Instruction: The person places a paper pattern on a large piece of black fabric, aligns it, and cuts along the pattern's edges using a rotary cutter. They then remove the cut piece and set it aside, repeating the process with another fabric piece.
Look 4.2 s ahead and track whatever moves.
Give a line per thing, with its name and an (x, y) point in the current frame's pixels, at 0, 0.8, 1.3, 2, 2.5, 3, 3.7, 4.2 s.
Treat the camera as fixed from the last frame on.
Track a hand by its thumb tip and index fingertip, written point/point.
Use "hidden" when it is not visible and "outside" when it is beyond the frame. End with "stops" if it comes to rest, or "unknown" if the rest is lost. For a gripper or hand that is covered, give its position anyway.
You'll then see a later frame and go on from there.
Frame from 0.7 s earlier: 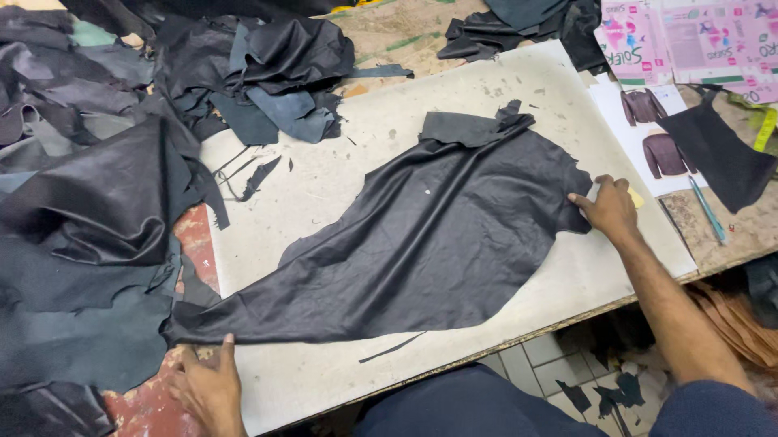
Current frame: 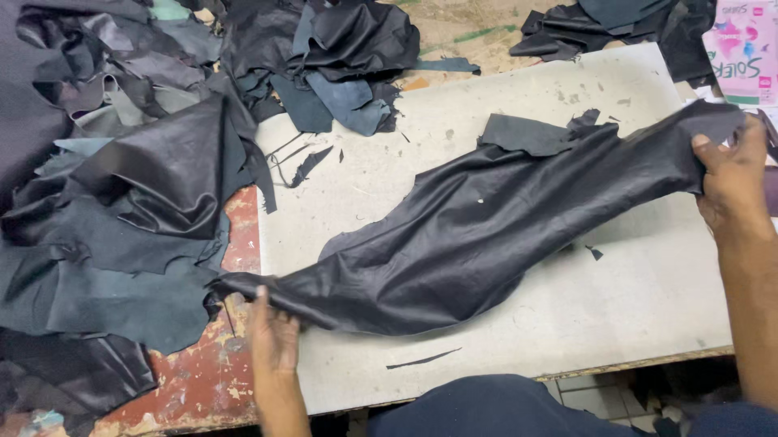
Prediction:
large black leather hide: (468, 231) (490, 136) (520, 222) (499, 241) (503, 239) (495, 233) (566, 233) (569, 229)
yellow tailor's chalk: (728, 239) (728, 239) (728, 239) (735, 246) (740, 251) (757, 250) (766, 247) (773, 245)
left hand: (259, 294)/(264, 282) (213, 216)/(159, 194) (275, 336)/(266, 325) (249, 353)/(251, 345) (407, 303)/(376, 262) (598, 367)/(608, 300) (349, 282)/(300, 286) (723, 236)/(698, 199)
right hand: (692, 140)/(724, 110) outside (684, 216)/(701, 177) (712, 235)/(721, 212) (724, 245)/(742, 224) (737, 247)/(764, 225) (745, 256)/(742, 242) (765, 248)/(765, 233)

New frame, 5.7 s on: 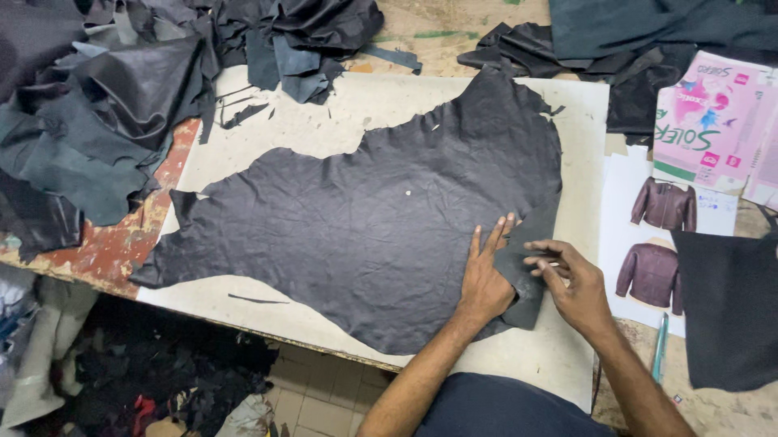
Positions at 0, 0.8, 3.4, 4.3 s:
pink printed paper pattern: (723, 127) (723, 127) hidden (261, 183)
yellow tailor's chalk: hidden (611, 285) (607, 268) (607, 268)
left hand: (522, 272)/(522, 239) (585, 324)/(583, 280) (409, 293)/(414, 282) (304, 335)/(242, 317)
right hand: (542, 267)/(538, 247) (603, 265)/(596, 245) unknown

